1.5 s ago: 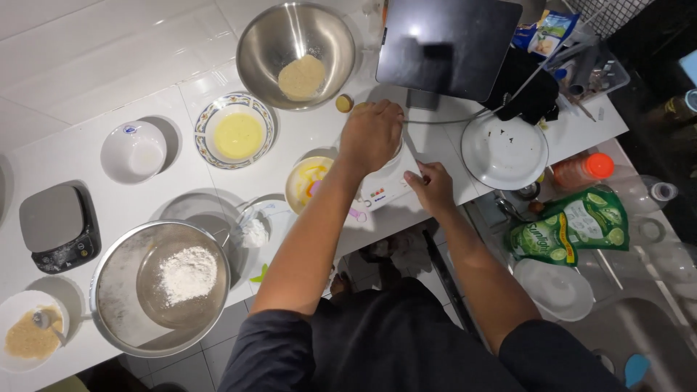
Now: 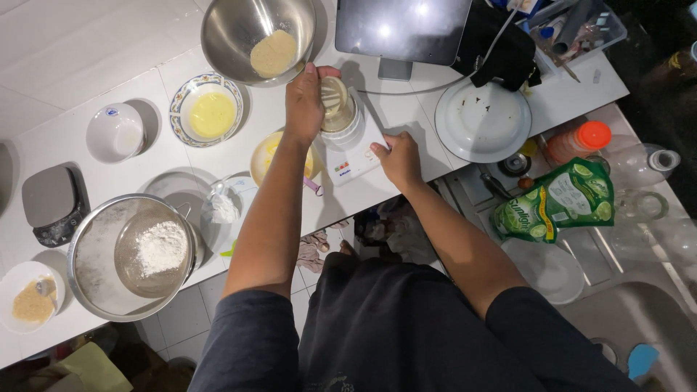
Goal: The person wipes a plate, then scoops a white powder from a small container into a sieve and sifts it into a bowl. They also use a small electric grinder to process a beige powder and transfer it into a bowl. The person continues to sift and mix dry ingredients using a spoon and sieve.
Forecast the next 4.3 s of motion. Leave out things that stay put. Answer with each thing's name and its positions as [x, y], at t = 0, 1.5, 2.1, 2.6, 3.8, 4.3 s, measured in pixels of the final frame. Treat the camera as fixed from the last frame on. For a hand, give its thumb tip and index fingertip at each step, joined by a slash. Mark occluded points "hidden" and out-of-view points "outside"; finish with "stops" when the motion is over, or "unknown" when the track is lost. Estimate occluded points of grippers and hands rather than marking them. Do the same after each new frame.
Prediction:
right hand: [374, 145]/[385, 134] [369, 152]/[385, 137] [365, 160]/[385, 137] [369, 156]/[386, 134] stops

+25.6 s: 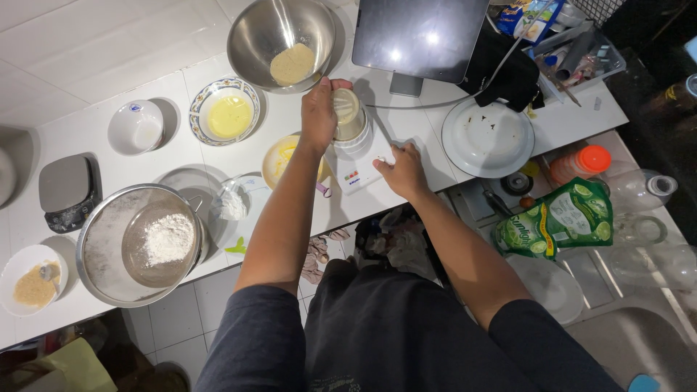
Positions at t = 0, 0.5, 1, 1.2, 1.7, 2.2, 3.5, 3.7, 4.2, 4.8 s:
clear grinder cup with white blade base: [348, 117] [348, 117] [347, 117] [347, 118] [349, 119] [349, 118] [341, 108] [348, 86] [210, 208] [73, 230]
left hand: [323, 81]/[352, 90] [323, 82]/[352, 90] [323, 82]/[352, 90] [323, 83]/[351, 90] [323, 82]/[352, 90] [324, 82]/[354, 89] [283, 118]/[297, 102] [262, 186]/[273, 172] [227, 255]/[188, 216] [74, 265]/[50, 234]
right hand: [376, 162]/[393, 148] [376, 162]/[394, 148] [383, 156]/[395, 149] [383, 157]/[394, 150] [381, 156]/[394, 149] [377, 159]/[395, 151] [335, 123]/[341, 77] [341, 95]/[356, 53] [224, 186]/[207, 221] [109, 225]/[112, 189]

